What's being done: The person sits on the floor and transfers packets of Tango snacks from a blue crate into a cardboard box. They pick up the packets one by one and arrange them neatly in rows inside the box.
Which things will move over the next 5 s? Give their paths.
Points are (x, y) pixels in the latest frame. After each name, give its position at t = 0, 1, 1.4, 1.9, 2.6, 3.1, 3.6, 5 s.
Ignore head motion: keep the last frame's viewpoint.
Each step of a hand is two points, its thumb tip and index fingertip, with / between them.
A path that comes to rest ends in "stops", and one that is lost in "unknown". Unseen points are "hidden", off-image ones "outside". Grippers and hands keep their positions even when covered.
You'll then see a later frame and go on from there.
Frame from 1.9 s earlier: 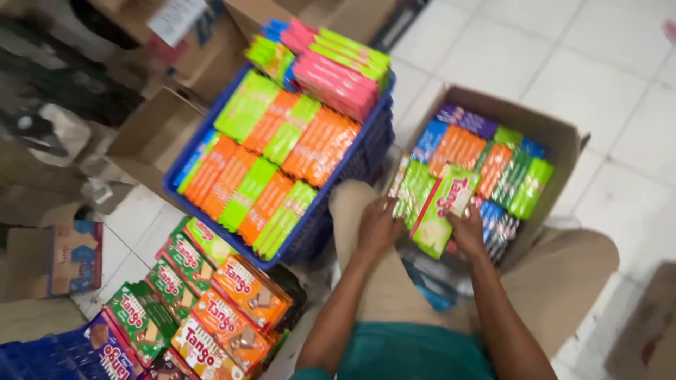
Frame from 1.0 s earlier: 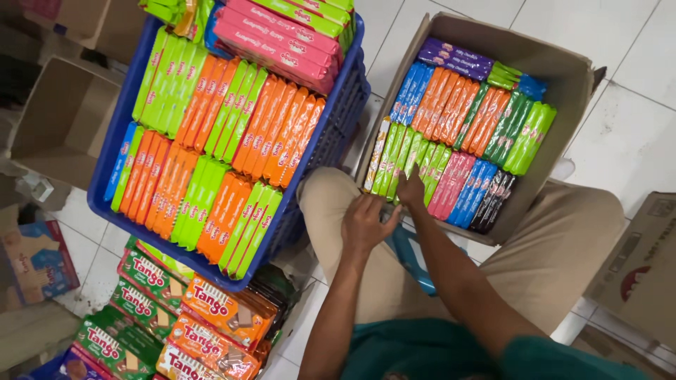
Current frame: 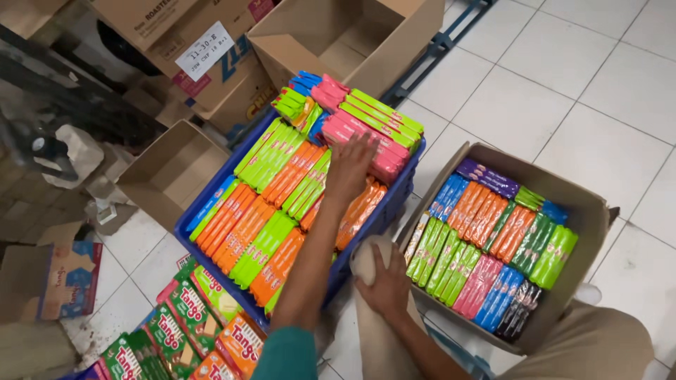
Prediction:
bunch of pink Tango packets: (367, 145) (379, 160) (428, 258) (493, 291) (466, 262) (472, 266) (463, 261) (455, 267)
left hand: (362, 180)/(380, 143) (367, 188)/(363, 147) (443, 279)/(419, 234) (425, 298)/(420, 268) (437, 283)/(421, 266) (440, 283)/(423, 268) (446, 282)/(428, 267) (383, 135)/(395, 121)
right hand: (358, 282)/(375, 247) (353, 283)/(373, 246) (491, 304)/(474, 250) (489, 295)/(530, 282) (444, 266)/(469, 259) (455, 269)/(476, 262) (440, 271)/(463, 257) (355, 272)/(373, 237)

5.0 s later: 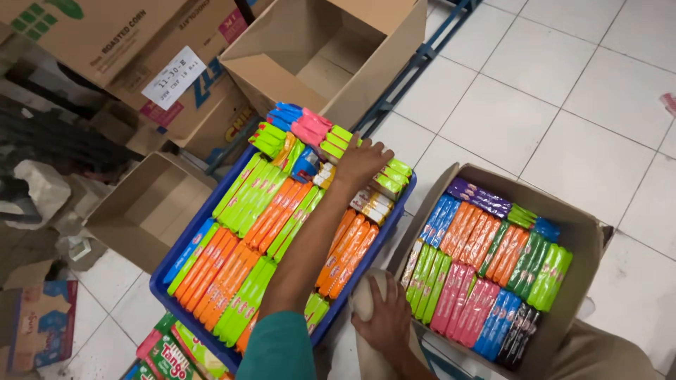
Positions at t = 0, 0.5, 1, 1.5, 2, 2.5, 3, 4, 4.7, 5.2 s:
bunch of lime green Tango packets: (370, 161) (425, 219) (493, 345) (506, 309) (486, 301) (477, 305) stops
bunch of pink Tango packets: (312, 127) (312, 127) (312, 127) (312, 127) (312, 127) (312, 127) (312, 127) (317, 123) (309, 106) (394, 251)
left hand: (376, 173)/(388, 159) (426, 258)/(410, 201) (510, 377)/(479, 324) (450, 360)/(433, 339) (458, 358)/(437, 337) (432, 345)/(424, 334) (338, 256)/(343, 247) (335, 134)/(320, 120) (320, 96)/(301, 72) (414, 255)/(387, 220)
right hand: (355, 320)/(372, 281) (365, 329)/(380, 289) outside/(511, 341) (493, 321)/(532, 317) (468, 314)/(496, 301) (432, 328)/(437, 310) (358, 310)/(381, 278) (357, 305)/(376, 272) (360, 306)/(379, 272) (404, 325)/(458, 285)

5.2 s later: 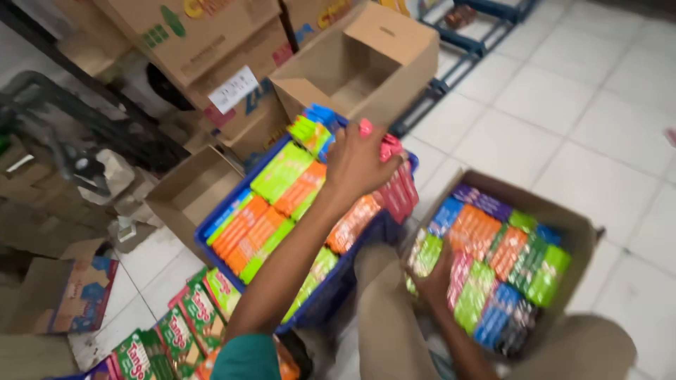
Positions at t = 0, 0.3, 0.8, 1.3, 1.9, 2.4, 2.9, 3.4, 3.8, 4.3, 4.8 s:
bunch of pink Tango packets: (390, 171) (465, 273) (533, 303) (510, 303) (501, 308) (507, 299) (501, 311) stops
bunch of lime green Tango packets: (315, 277) (315, 277) (315, 277) (315, 277) (315, 277) (315, 277) (315, 277) (315, 277) (310, 284) (306, 269) (297, 262)
left hand: (402, 163)/(385, 141) (488, 276)/(473, 244) (449, 334)/(440, 307) (462, 335)/(448, 315) (469, 335)/(454, 316) (453, 325)/(440, 310) (333, 291)/(332, 289) (324, 257)/(324, 250) (324, 252)/(327, 253) (302, 284)/(293, 267) (314, 297)/(265, 265)
right hand: (401, 268)/(448, 237) (441, 319)/(491, 268) (521, 305)/(577, 295) (495, 302)/(537, 299) (487, 308)/(530, 306) (484, 303)/(509, 288) (369, 349)/(363, 326) (360, 352)/(356, 329) (359, 350)/(356, 328) (359, 352)/(356, 330) (383, 338)/(389, 292)

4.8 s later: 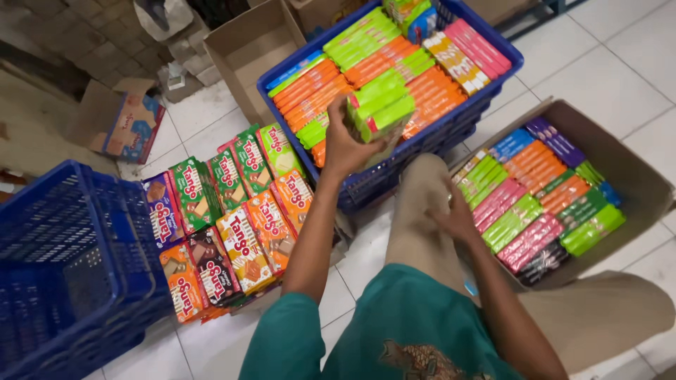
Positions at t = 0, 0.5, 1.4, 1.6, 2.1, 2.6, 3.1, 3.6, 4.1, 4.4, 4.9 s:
bunch of lime green Tango packets: (380, 108) (540, 204) (574, 250) (571, 252) (569, 248) (551, 255) stops
blue Tango packet: (423, 23) (423, 23) (423, 23) (423, 23) (423, 23) (423, 23) (427, 17) outside (549, 104) (597, 190) (632, 240)
left hand: (393, 143)/(351, 98) (537, 197)/(511, 150) (505, 273)/(503, 256) (509, 273)/(507, 256) (511, 262)/(512, 251) (424, 126)/(426, 120) (426, 21)/(420, 16) outside (568, 70)/(580, 64) (612, 206)/(626, 202) (490, 255)/(495, 243)
right hand: (428, 217)/(446, 180) (541, 236)/(566, 189) (561, 242)/(595, 243) (556, 244)/(590, 247) (529, 239)/(562, 240) (416, 188)/(432, 164) (407, 166)/(428, 147) (408, 161)/(428, 142) (478, 176)/(548, 155) (554, 224)/(585, 218) (608, 248)/(665, 241)

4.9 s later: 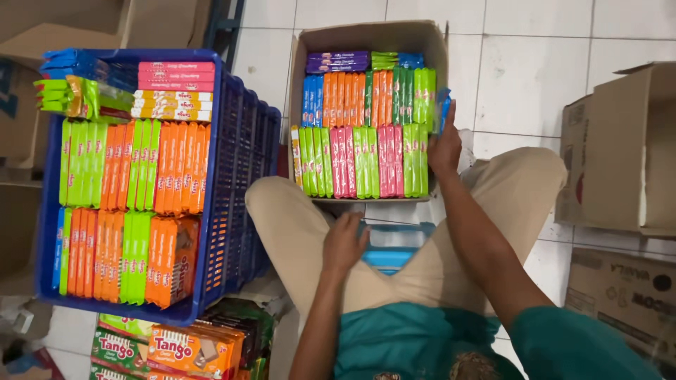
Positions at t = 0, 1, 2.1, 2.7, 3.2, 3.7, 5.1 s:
blue Tango packet: (443, 111) (441, 139) (442, 150) stops
bunch of orange Tango packets: (169, 261) (169, 261) (169, 261) (181, 245) (144, 243) (322, 177) (311, 89)
left hand: (370, 231)/(364, 217) (378, 218)/(371, 211) (227, 241)/(229, 240) (197, 268)/(151, 258) (163, 277)/(104, 277) (305, 194)/(291, 178) (307, 154)/(291, 158)
right hand: (435, 135)/(456, 98) (417, 169)/(442, 150) (277, 253)/(266, 218) (269, 264)/(259, 234) (271, 266)/(259, 234) (315, 205)/(329, 146) (280, 109)/(298, 88)

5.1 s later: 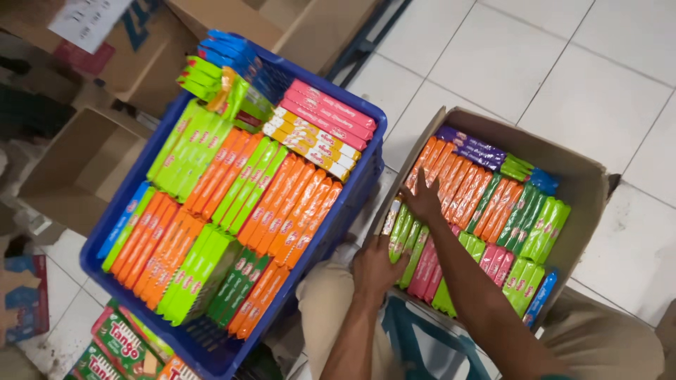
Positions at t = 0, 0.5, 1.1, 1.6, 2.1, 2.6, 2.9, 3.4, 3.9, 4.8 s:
bunch of lime green Tango packets: (195, 274) (195, 274) (195, 274) (200, 266) (173, 272) (371, 315) (450, 270) (492, 168) (466, 162) (449, 202)
left hand: (410, 258)/(390, 250) (326, 325)/(322, 324) (219, 307)/(190, 281) (215, 288)/(188, 269) (189, 309)/(153, 281) (370, 338)/(346, 291) (419, 267)/(412, 252) (420, 253)/(411, 241) (421, 257)/(416, 244) (313, 300)/(313, 300)
right hand: (397, 186)/(422, 169) (336, 314)/(335, 297) (301, 375)/(305, 333) (302, 368)/(307, 332) (305, 358)/(313, 327) (401, 335)/(410, 269) (454, 277)/(491, 255) (481, 168)/(524, 157) (441, 176)/(462, 165) (333, 335)/(343, 296)

